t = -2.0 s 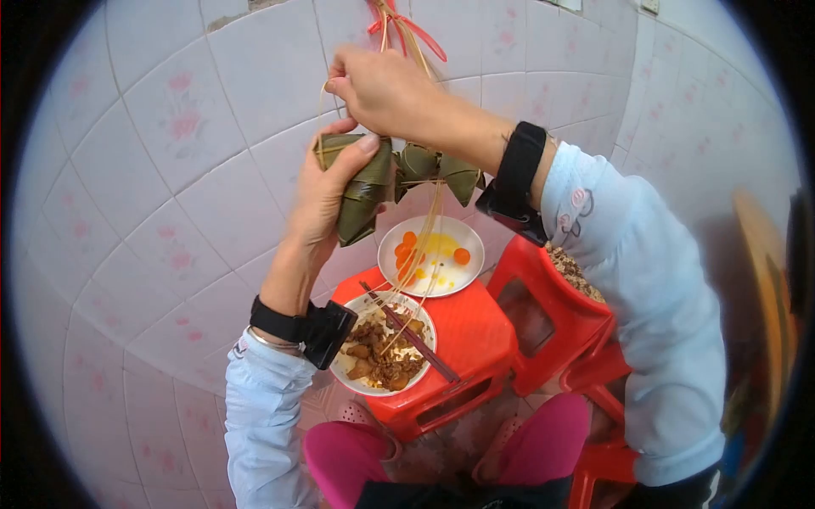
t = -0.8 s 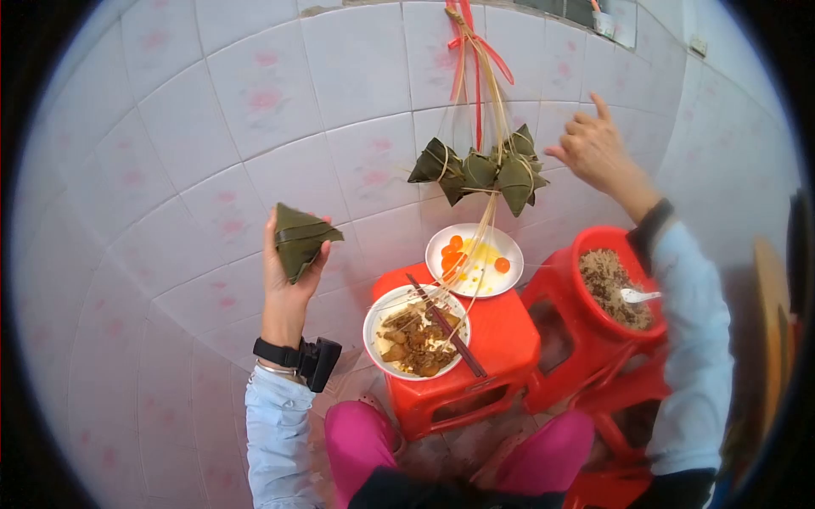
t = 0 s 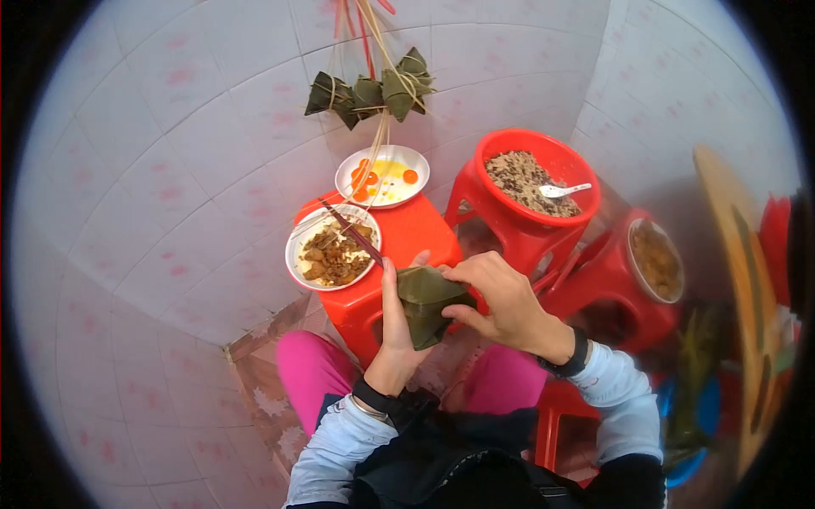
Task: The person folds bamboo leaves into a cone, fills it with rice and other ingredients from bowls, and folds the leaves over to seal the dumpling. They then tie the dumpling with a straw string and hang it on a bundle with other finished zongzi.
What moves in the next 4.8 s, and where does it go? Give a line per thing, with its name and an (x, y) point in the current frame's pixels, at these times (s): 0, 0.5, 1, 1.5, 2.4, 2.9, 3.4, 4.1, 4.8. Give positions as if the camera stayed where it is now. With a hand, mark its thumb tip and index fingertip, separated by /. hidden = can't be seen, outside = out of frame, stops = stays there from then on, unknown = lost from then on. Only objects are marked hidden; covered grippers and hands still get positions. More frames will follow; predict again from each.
green bamboo-leaf zongzi: (428, 303) (449, 307) (457, 296) (474, 281) (481, 201) (471, 195) (484, 204) (479, 202) (471, 202)
white spoon: (560, 191) (560, 191) (560, 191) (560, 191) (558, 190) (559, 168) (510, 194) (492, 211) (550, 172)
left hand: (384, 261)/(428, 255) (391, 265)/(460, 254) (402, 261)/(462, 261) (427, 260)/(484, 267) (438, 188)/(490, 200) (432, 187)/(478, 195) (447, 194)/(488, 207) (450, 197)/(484, 211) (437, 198)/(480, 205)
right hand: (450, 313)/(450, 271) (469, 330)/(457, 273) (476, 271)/(464, 264) (499, 219)/(481, 222) (571, 179)/(572, 175) (578, 171)/(577, 164) (546, 199)/(541, 196) (517, 213)/(509, 214) (563, 184)/(561, 185)

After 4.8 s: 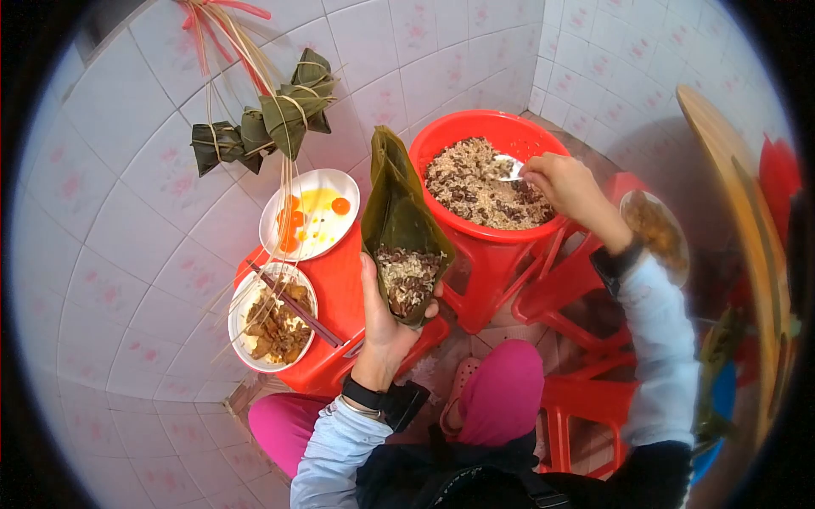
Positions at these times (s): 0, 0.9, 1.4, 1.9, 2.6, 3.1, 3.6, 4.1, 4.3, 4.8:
green bamboo-leaf zongzi: (404, 246) (382, 255) (396, 260) (389, 261) (391, 261) (407, 263) (408, 262) (400, 267) (404, 260) (390, 270)
white spoon: (508, 168) (522, 185) stops
left hand: (356, 254)/(417, 246) (338, 264)/(411, 248) (358, 266)/(427, 262) (349, 272)/(420, 267) (341, 276)/(418, 267) (347, 275)/(425, 261) (434, 312)/(391, 267) (437, 307)/(379, 258) (438, 298)/(372, 250) (435, 302)/(403, 267)
right hand: (529, 182)/(526, 182) (539, 190)/(541, 184) (457, 298)/(450, 288) (444, 286)/(431, 273) (445, 233)/(437, 213) (401, 237)/(397, 234) (418, 254)/(407, 234) (415, 268)/(394, 247) (406, 254)/(395, 239) (410, 288)/(398, 234)

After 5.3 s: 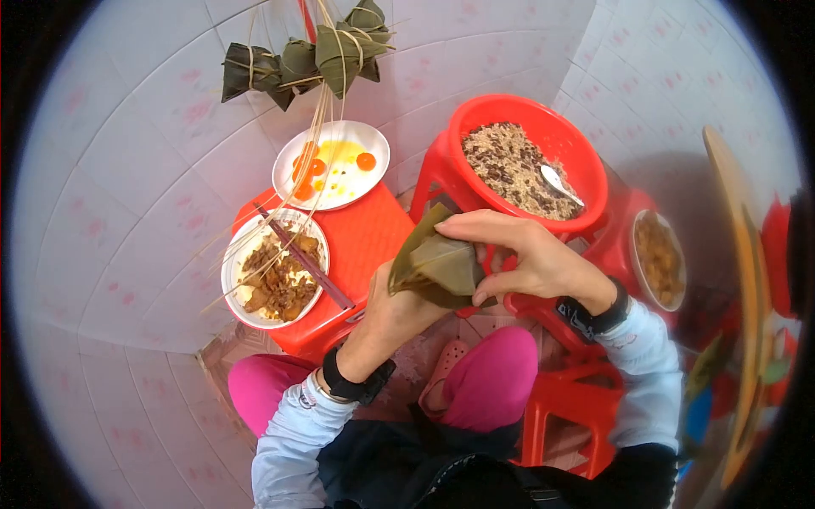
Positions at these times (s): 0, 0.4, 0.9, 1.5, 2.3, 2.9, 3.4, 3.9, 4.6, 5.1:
green bamboo-leaf zongzi: (436, 263) (445, 271) (460, 268) (478, 253) (462, 253) (467, 254) (469, 255) (432, 232) (433, 237) (457, 284)
left hand: (472, 291)/(460, 257) (465, 292)/(451, 243) (461, 286)/(438, 190) (481, 298)/(454, 205) (474, 281)/(460, 224) (492, 274)/(476, 235) (484, 265)/(481, 247) (429, 231)/(454, 217) (450, 257)/(467, 228) (447, 296)/(478, 276)
right hand: (482, 299)/(443, 229) (476, 298)/(442, 246) (476, 296)/(456, 249) (483, 293)/(467, 219) (498, 268)/(465, 243) (483, 251)/(462, 235) (470, 225)/(475, 225) (474, 301)/(473, 278) (509, 271)/(510, 245) (521, 270)/(495, 253)

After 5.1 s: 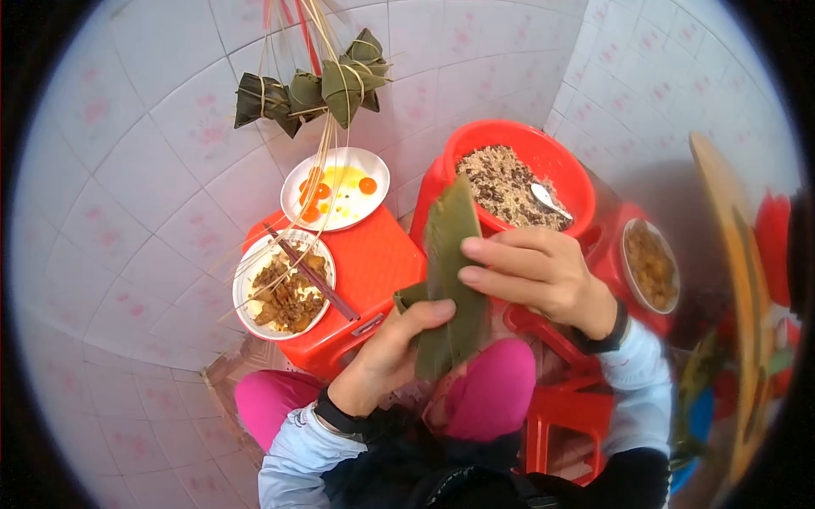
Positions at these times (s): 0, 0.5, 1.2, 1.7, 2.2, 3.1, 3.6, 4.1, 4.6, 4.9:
green bamboo-leaf zongzi: (450, 286) (437, 345) (418, 342) (402, 326) (376, 302) (330, 381) (365, 369) (370, 368) (365, 355) (377, 345)
left hand: (441, 297)/(469, 282) (444, 342)/(469, 325) (452, 369)/(444, 313) (417, 332)/(419, 285) (318, 280)/(380, 260) (293, 360)/(302, 352) (292, 384)/(335, 349) (333, 391)/(369, 336) (311, 356)/(351, 297) (346, 359)/(370, 292)
right hand: (505, 273)/(480, 257) (481, 309)/(451, 294) (469, 333)/(436, 310) (441, 287)/(421, 266) (437, 314)/(439, 293) (388, 400)/(406, 366) (418, 346)/(407, 360) (417, 342)/(407, 346) (414, 357)/(421, 342) (428, 333)/(430, 318)

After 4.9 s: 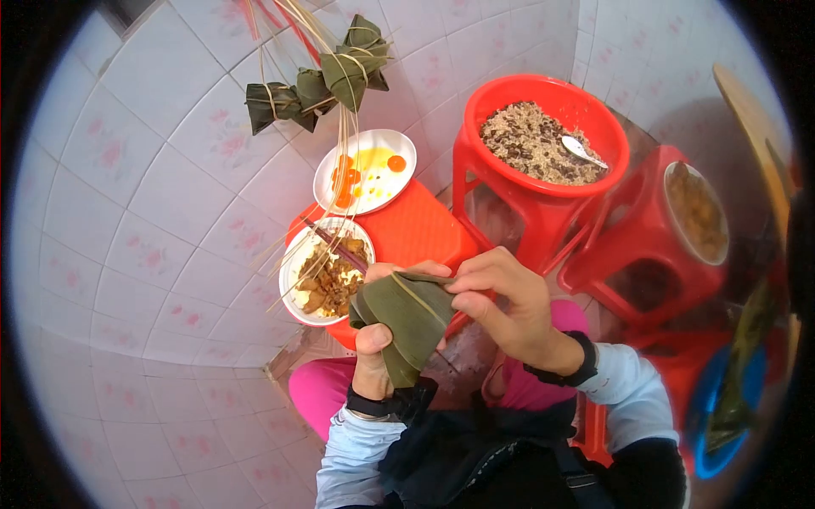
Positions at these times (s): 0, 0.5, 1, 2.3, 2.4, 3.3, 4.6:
green bamboo-leaf zongzi: (404, 318) (414, 304) (397, 306) (311, 175) (343, 147) (270, 120) (204, 125)
long straw string: hidden hidden hidden (354, 57) (361, 50) (204, 34) (276, 28)
left hand: (371, 335)/(394, 266) (440, 310)/(420, 247) (439, 301)/(371, 235) (326, 198)/(301, 106) (356, 173)/(333, 72) (281, 148)/(273, 82) (210, 114)/(219, 110)
right hand: (457, 302)/(457, 286) (441, 287)/(442, 240) (389, 324)/(378, 295) (517, 210)/(512, 186) (536, 219)/(532, 199) outside (297, 48)/(285, 38)

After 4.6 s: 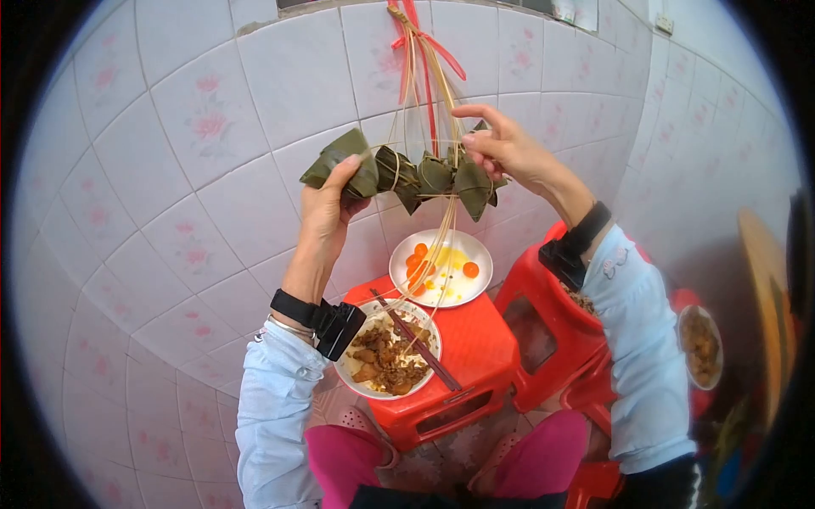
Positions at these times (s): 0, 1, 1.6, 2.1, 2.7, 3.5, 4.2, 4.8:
green bamboo-leaf zongzi: (341, 165) (327, 170) (362, 153) (401, 156) (417, 161) (441, 170) (431, 185) (438, 191)
long straw string: (451, 115) (353, 138) (393, 145) (450, 192) (455, 188) (453, 199) (451, 197) (447, 188)
left hand: (358, 160)/(357, 158) (338, 159)/(337, 159) (374, 144)/(375, 140) (424, 163)/(407, 141) (435, 178)/(430, 157) (422, 175)/(424, 151) (400, 174)/(416, 166) (438, 137)/(442, 145)
right hand: (466, 147)/(451, 128) (380, 124)/(370, 119) (443, 203)/(419, 193) (497, 272)/(485, 264) (477, 297)/(468, 293) (466, 301)/(451, 294) (481, 311)/(472, 307) (485, 314)/(477, 309)

